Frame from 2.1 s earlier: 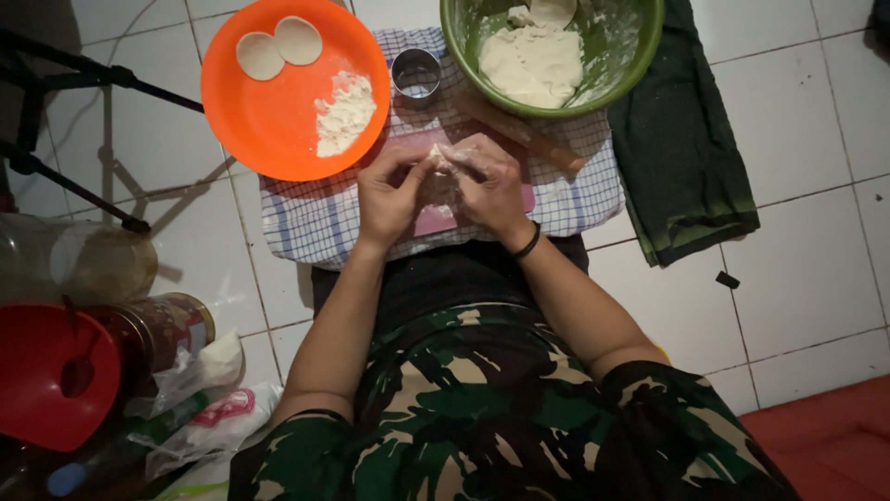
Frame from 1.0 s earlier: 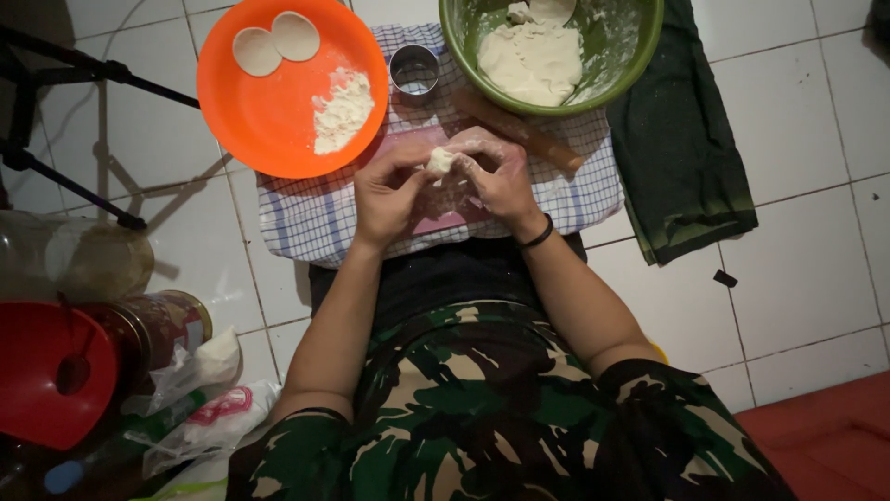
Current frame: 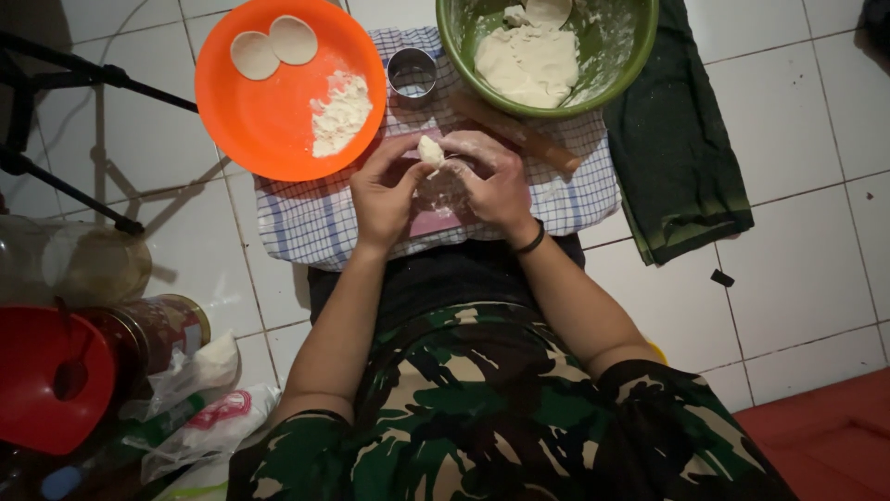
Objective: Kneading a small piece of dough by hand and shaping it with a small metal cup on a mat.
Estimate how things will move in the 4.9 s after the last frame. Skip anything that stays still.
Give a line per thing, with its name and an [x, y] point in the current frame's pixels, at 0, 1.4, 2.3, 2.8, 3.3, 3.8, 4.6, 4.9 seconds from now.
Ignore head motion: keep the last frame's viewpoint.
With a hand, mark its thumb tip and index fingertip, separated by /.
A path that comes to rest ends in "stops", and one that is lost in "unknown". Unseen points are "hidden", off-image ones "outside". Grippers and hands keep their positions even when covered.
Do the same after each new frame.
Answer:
small piece of white dough: [431, 152] [425, 151] [423, 150] [414, 137] [407, 134] [404, 134] [398, 137] [414, 153]
left hand: [440, 163]/[424, 138] [425, 156]/[424, 152] [435, 162]/[421, 137] [416, 151]/[406, 128] [400, 143]/[400, 117] [417, 149]/[400, 115] [395, 149]/[392, 121] [398, 146]/[401, 133]
right hand: [439, 163]/[439, 145] [428, 162]/[424, 149] [438, 165]/[428, 148] [424, 174]/[411, 141] [408, 186]/[406, 135] [411, 186]/[404, 137] [410, 184]/[401, 141] [427, 167]/[430, 130]

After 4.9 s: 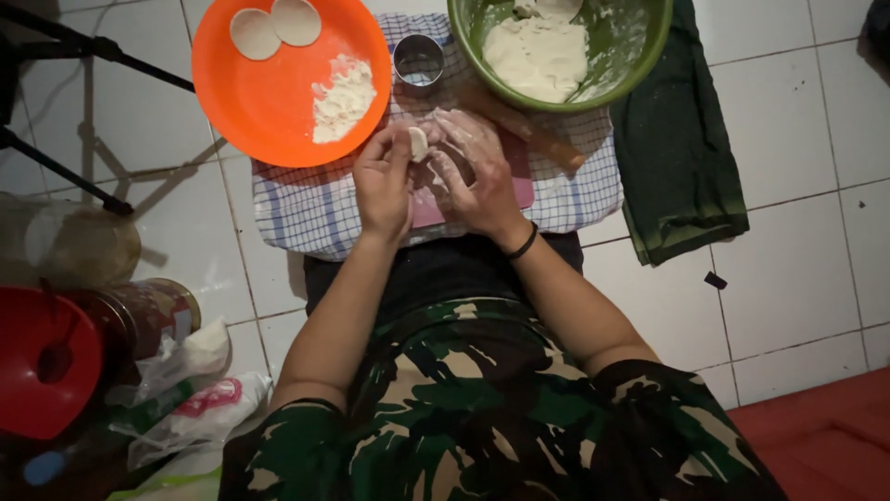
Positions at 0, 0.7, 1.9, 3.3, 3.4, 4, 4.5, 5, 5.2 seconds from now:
small piece of white dough: [417, 143] [444, 151] [446, 148] [446, 144] [444, 144] [443, 148] [448, 144] [455, 146] [458, 146]
left hand: [401, 136]/[404, 123] [430, 148]/[437, 142] [443, 152]/[443, 134] [441, 145]/[441, 128] [444, 150]/[441, 128] [438, 148]/[438, 131] [443, 152]/[443, 137] [447, 152]/[449, 144] [450, 155]/[456, 150]
right hand: [431, 158]/[436, 120] [441, 161]/[442, 146] [443, 160]/[447, 150] [441, 151]/[453, 126] [442, 152]/[454, 126] [429, 168]/[439, 123] [450, 153]/[461, 115] [444, 157]/[461, 109] [449, 157]/[466, 109]

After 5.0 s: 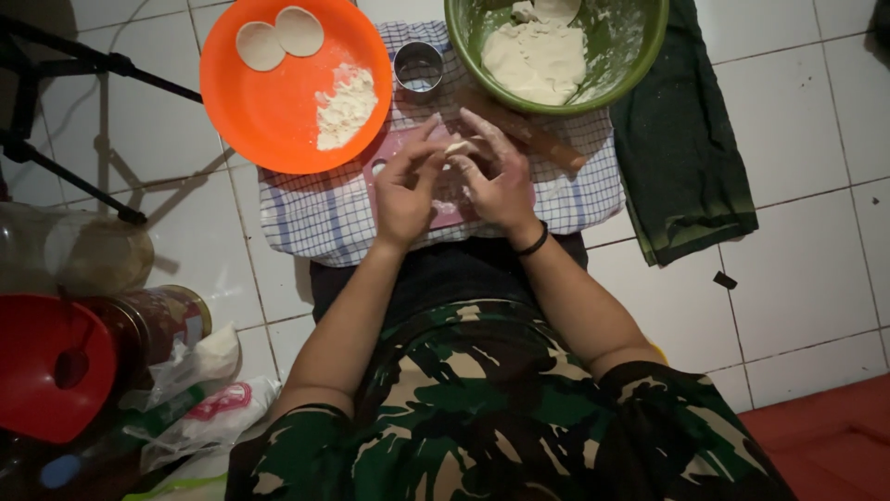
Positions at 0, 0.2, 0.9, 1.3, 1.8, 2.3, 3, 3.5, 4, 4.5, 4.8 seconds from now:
small piece of white dough: [455, 147] [457, 148] [460, 150] [454, 144] [448, 155] [439, 151] [441, 145] [441, 151] [449, 141] [434, 141] [435, 142]
left hand: [447, 154]/[449, 146] [449, 157]/[455, 152] [449, 161]/[461, 136] [441, 151]/[457, 133] [462, 168]/[460, 131] [438, 149]/[447, 127] [436, 144]/[444, 124] [447, 148]/[439, 140] [452, 159]/[443, 118] [438, 153]/[429, 118] [439, 152]/[425, 116]
right hand: [444, 159]/[460, 111] [450, 159]/[465, 111] [453, 159]/[464, 106] [457, 151]/[466, 106] [446, 156]/[455, 124] [434, 167]/[444, 122] [434, 164]/[448, 110] [438, 168]/[451, 112] [456, 149]/[467, 110] [439, 167]/[446, 124] [436, 162]/[445, 127]

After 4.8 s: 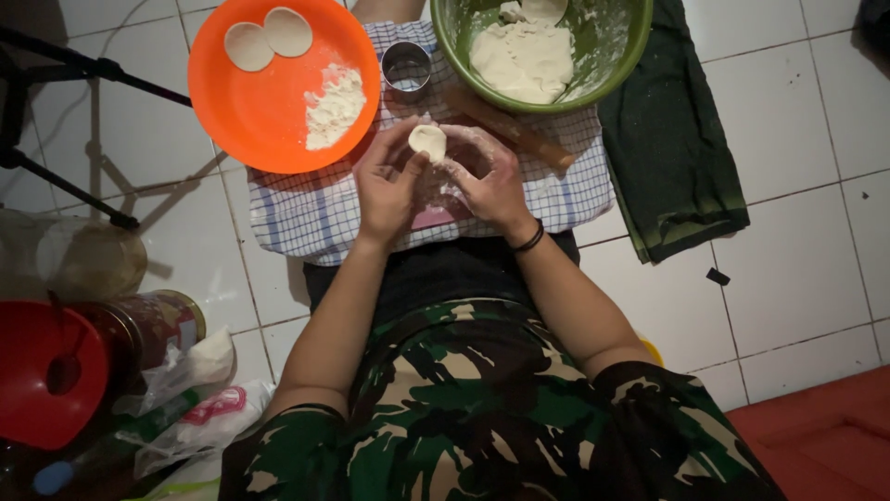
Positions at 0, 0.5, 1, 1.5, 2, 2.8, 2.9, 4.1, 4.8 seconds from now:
left hand: [431, 152]/[416, 116] [428, 151]/[425, 127] [440, 157]/[435, 146] [435, 153]/[425, 132] [439, 158]/[428, 152] [423, 150]/[415, 141] [427, 153]/[419, 144] [432, 154]/[426, 137] [442, 160]/[434, 141]
right hand: [428, 162]/[437, 126] [434, 160]/[439, 134] [443, 158]/[439, 149] [442, 152]/[442, 132] [440, 157]/[442, 153] [439, 153]/[442, 145] [440, 154]/[443, 149] [438, 163]/[433, 137] [437, 162]/[439, 147]

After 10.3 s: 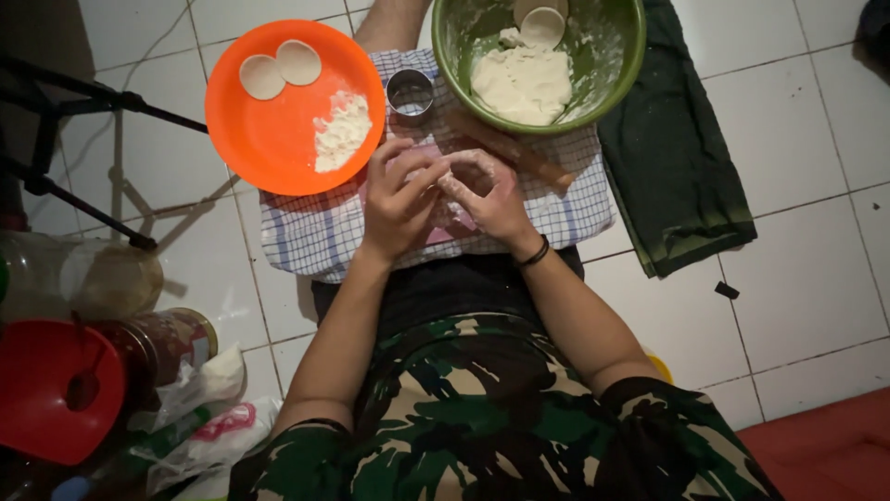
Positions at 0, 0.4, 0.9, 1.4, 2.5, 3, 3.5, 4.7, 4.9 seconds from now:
left hand: [447, 180]/[450, 161] [444, 178]/[447, 169] [440, 170]/[435, 146] [441, 176]/[439, 156] [439, 177]/[426, 154] [436, 177]/[430, 160] [435, 177]/[433, 164] stops

